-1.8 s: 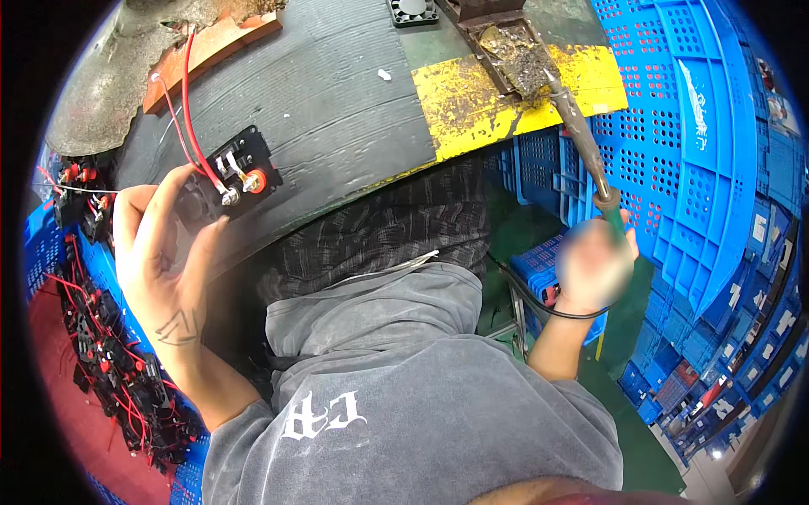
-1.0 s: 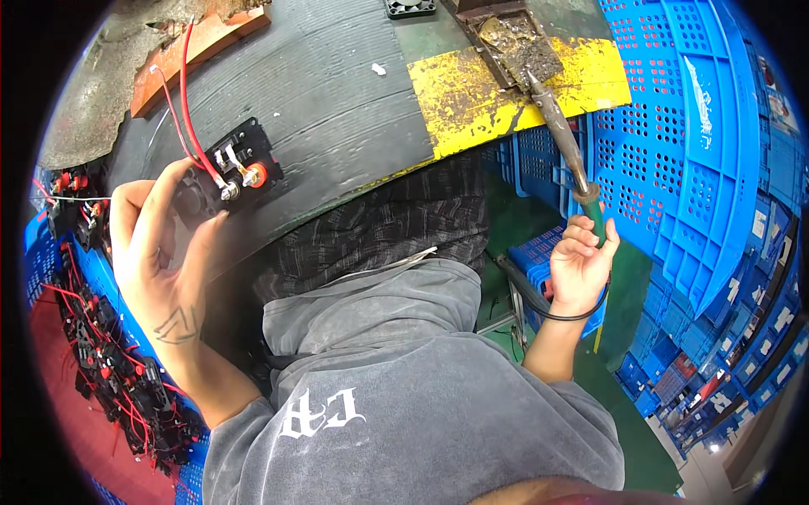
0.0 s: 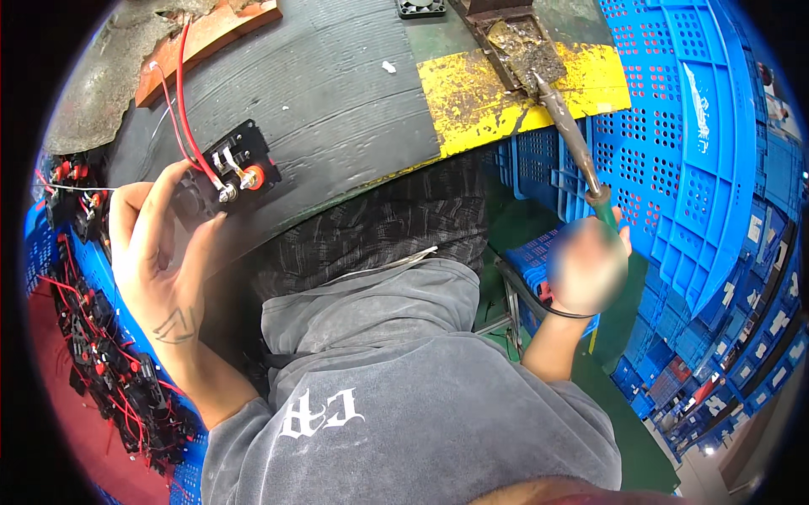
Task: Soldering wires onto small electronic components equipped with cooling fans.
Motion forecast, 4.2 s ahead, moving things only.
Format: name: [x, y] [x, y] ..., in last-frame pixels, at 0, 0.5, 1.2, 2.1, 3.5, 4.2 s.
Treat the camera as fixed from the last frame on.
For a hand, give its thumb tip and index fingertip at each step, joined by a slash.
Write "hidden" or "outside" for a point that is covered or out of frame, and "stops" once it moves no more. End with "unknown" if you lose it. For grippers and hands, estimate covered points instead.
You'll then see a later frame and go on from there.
green-handled soldering iron: [585, 168] [589, 177] [588, 166] [587, 169] [591, 174] [610, 158]
black fan panel with red wires: [224, 174] [217, 184] [218, 183] hidden [226, 175] [183, 234]
right hand: [627, 230]/[614, 206] [624, 238]/[612, 215] [630, 233]/[617, 209] [631, 245]/[621, 219] [628, 258]/[625, 235] [640, 250]/[637, 227]

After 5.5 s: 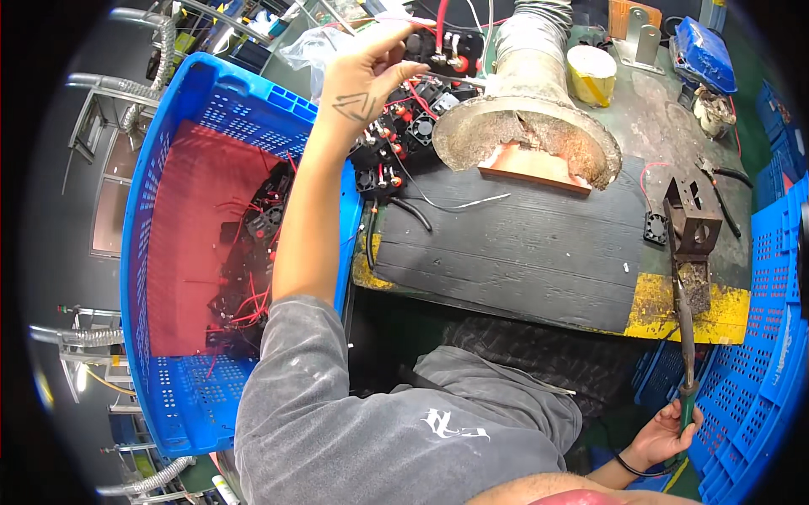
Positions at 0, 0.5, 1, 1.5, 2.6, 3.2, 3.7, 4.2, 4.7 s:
green-handled soldering iron: [689, 353] [689, 353] [693, 350] [692, 353] [705, 338] [704, 326] [703, 331] [709, 350] [705, 354]
black fan panel with red wires: [440, 53] [409, 57] [384, 90] hidden hidden hidden hidden hidden hidden
black fan panel with red wires: hidden hidden hidden hidden hidden [272, 211] [256, 211] [446, 276] [512, 251]
left hand: [422, 67]/[414, 26] [402, 74]/[393, 45] [371, 98]/[361, 88] [376, 82]/[373, 86] [365, 166]/[353, 163] [272, 225]/[273, 203] [251, 205]/[247, 181] [425, 244]/[461, 235] [511, 248]/[523, 195]
right hand: [694, 426]/[693, 405] [695, 423]/[696, 403] [699, 420]/[700, 399] [699, 425]/[699, 404] [705, 419]/[708, 398] [709, 411]/[712, 390] [708, 411]/[711, 390] [707, 431]/[712, 407] [707, 433]/[711, 411]

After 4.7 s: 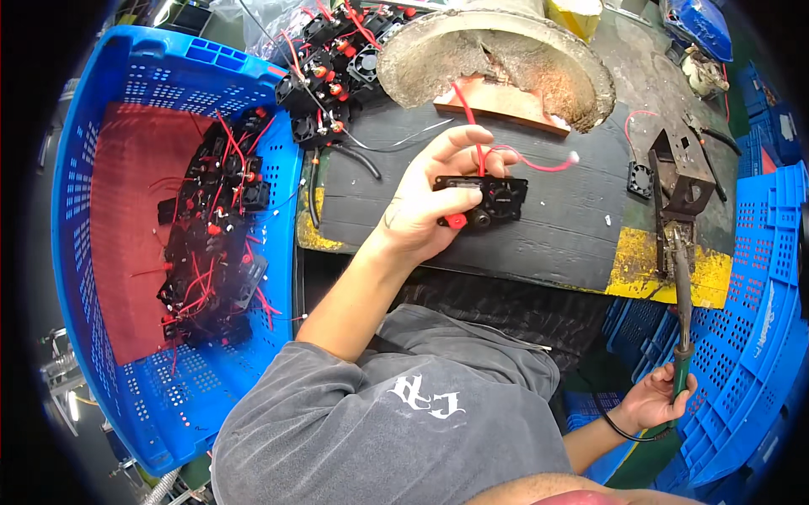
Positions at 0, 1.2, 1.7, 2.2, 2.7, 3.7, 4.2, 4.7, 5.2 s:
green-handled soldering iron: [685, 316] [682, 324] [681, 317] [680, 310] [671, 293] [669, 300] [665, 294] [657, 278] [626, 220]
black fan panel with red wires: [482, 201] [503, 133] [500, 134] [497, 133] [493, 131] stops
silver solder wire: [353, 139] [353, 139] [353, 139] [353, 139] [353, 139] [353, 139] [339, 120] [365, 136] [380, 134]
left hand: [480, 197]/[494, 134] [494, 144]/[505, 90] [472, 151]/[496, 102] [468, 147]/[495, 96] [451, 158]/[459, 111] [475, 152]/[483, 97] [407, 150]/[410, 139] [434, 146]/[437, 128] [451, 155]/[463, 131]
right hand: [688, 397]/[692, 375] [683, 400]/[687, 379] [687, 397]/[691, 374] [688, 392]/[691, 368] [688, 378]/[690, 351] [683, 384]/[687, 357] [685, 379]/[686, 352] [686, 366]/[687, 334] [684, 301]/[672, 260]

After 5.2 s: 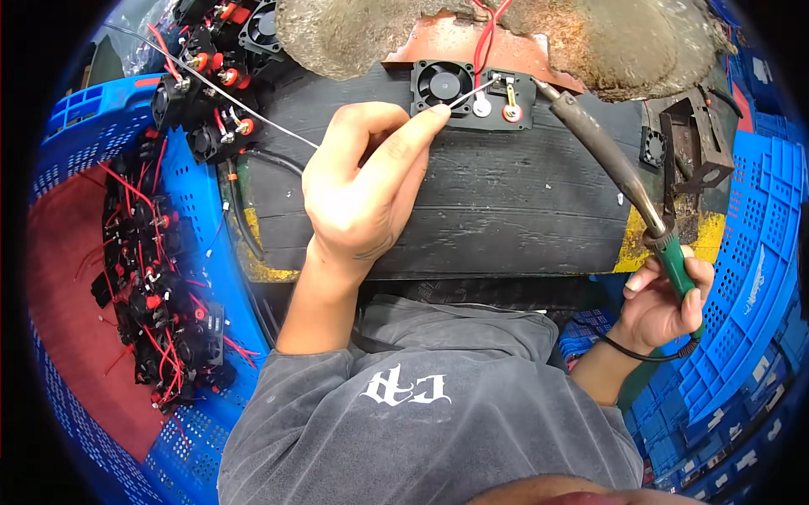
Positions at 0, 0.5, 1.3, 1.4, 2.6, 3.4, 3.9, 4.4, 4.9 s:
green-handled soldering iron: [640, 199] [632, 187] [633, 193] [633, 193] [631, 183] [631, 191] [632, 194] [642, 200] [647, 195]
silver solder wire: [307, 143] [309, 137] [312, 136] [311, 138] [318, 133] [320, 137] [314, 139] [304, 136] [319, 125]
left hand: [417, 136]/[437, 108] [416, 146]/[435, 109] [420, 146]/[438, 111] [421, 147]/[439, 113] [428, 136]/[449, 99] [430, 146]/[450, 104] [422, 148]/[440, 102] [410, 140]/[424, 102] [432, 166]/[452, 116]
right hand: [699, 300]/[690, 254] [705, 280]/[689, 232] [711, 282]/[692, 235] [712, 283]/[693, 236] [711, 275]/[691, 226] [710, 284]/[693, 234] [713, 287]/[694, 238] [717, 297]/[703, 248] [717, 285]/[702, 237]

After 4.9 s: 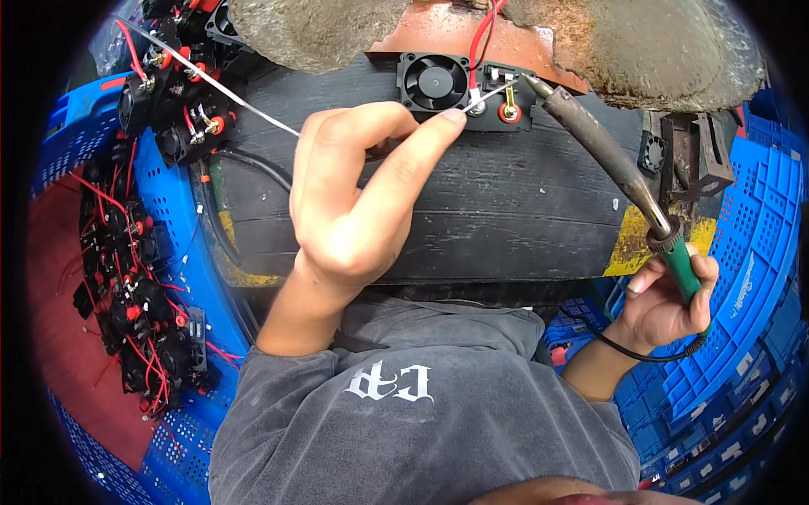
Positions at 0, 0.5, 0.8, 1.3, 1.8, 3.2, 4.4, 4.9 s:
silver solder wire: [292, 131] [299, 127] [298, 126] [299, 122] [299, 124] [303, 124] [297, 123] [304, 119]
left hand: [420, 169]/[445, 117] [420, 152]/[448, 109] [421, 159]/[448, 109] [421, 154]/[449, 106] [418, 153]/[447, 109] [424, 165]/[450, 115] [418, 156]/[446, 110] [424, 150]/[455, 105]
right hand: [708, 299]/[697, 250] [703, 294]/[689, 247] [702, 292]/[687, 244] [703, 287]/[688, 242] [702, 292]/[687, 246] [703, 283]/[688, 234] [705, 286]/[689, 242] [707, 286]/[689, 243]

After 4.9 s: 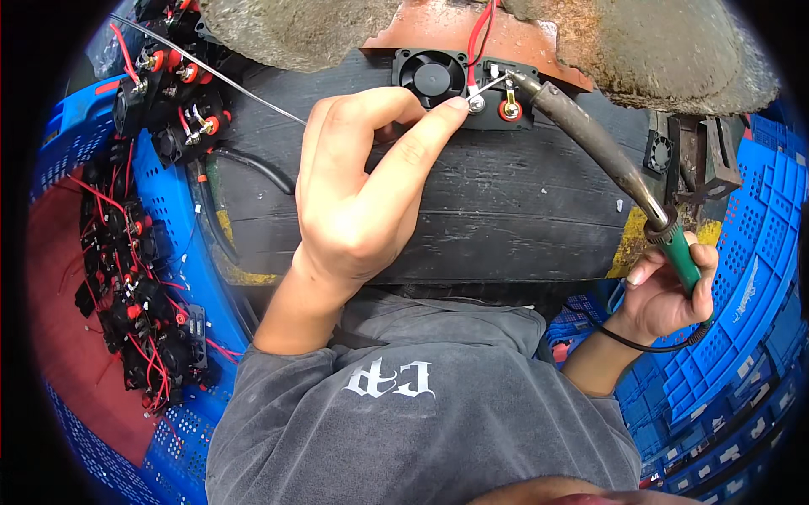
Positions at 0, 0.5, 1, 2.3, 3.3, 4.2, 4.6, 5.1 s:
silver solder wire: [295, 119] [297, 118] [296, 118] [302, 115] [301, 112] [290, 116] [283, 115] [279, 112]
left hand: [420, 148]/[451, 102] [421, 153]/[455, 108] [425, 155]/[454, 108] [433, 150]/[458, 106] [428, 147]/[464, 101] [404, 133]/[454, 99] [412, 149]/[446, 95] [394, 125]/[441, 93]

